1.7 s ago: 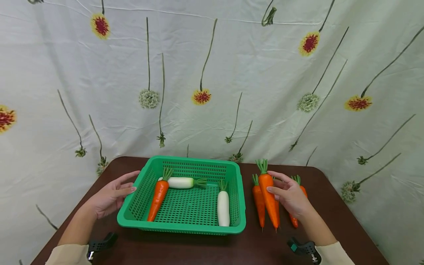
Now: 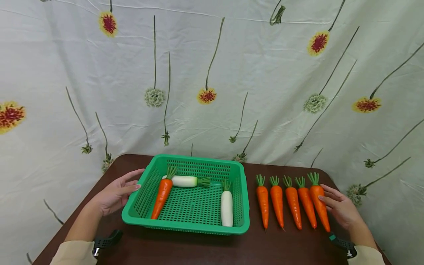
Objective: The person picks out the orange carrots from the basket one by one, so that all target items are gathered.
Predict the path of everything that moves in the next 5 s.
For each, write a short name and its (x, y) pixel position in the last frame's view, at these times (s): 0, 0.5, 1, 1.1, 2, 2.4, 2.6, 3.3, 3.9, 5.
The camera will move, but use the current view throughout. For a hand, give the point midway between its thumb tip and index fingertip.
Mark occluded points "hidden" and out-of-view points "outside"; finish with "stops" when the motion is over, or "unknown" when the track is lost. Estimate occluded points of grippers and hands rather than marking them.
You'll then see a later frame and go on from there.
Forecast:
right hand: (310, 189) (309, 190) (309, 191) (308, 192) (311, 192) (310, 192) (310, 189) (300, 184) (277, 181) (234, 186)

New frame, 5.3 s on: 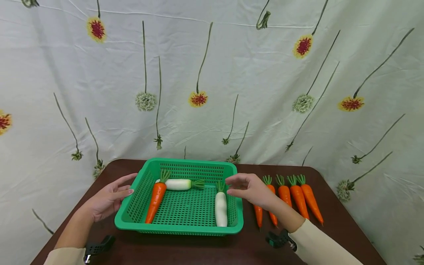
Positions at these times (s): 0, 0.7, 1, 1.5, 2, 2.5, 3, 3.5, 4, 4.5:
right hand: (218, 186) (198, 190) (190, 189) (178, 186) (167, 184) (159, 182) (153, 184) (149, 187) stops

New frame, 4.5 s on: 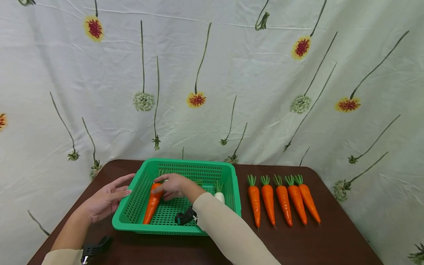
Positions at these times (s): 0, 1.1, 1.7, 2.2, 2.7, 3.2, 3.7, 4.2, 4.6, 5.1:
orange carrot: (154, 200) (156, 199) (158, 199) (163, 196) (166, 196) (173, 193) (181, 190) (193, 187) (205, 185) (218, 188)
right hand: (145, 187) (146, 185) (147, 183) (151, 180) (155, 179) (162, 177) (169, 173) (182, 170) (194, 168) (208, 170)

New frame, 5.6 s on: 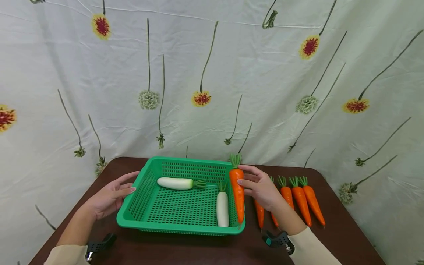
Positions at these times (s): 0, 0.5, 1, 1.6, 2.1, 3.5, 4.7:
orange carrot: (239, 192) (258, 197) (276, 200) (294, 198) (308, 198) (324, 203) (323, 203)
right hand: (229, 173) (247, 178) (265, 181) (283, 181) (296, 181) (310, 188) (311, 191)

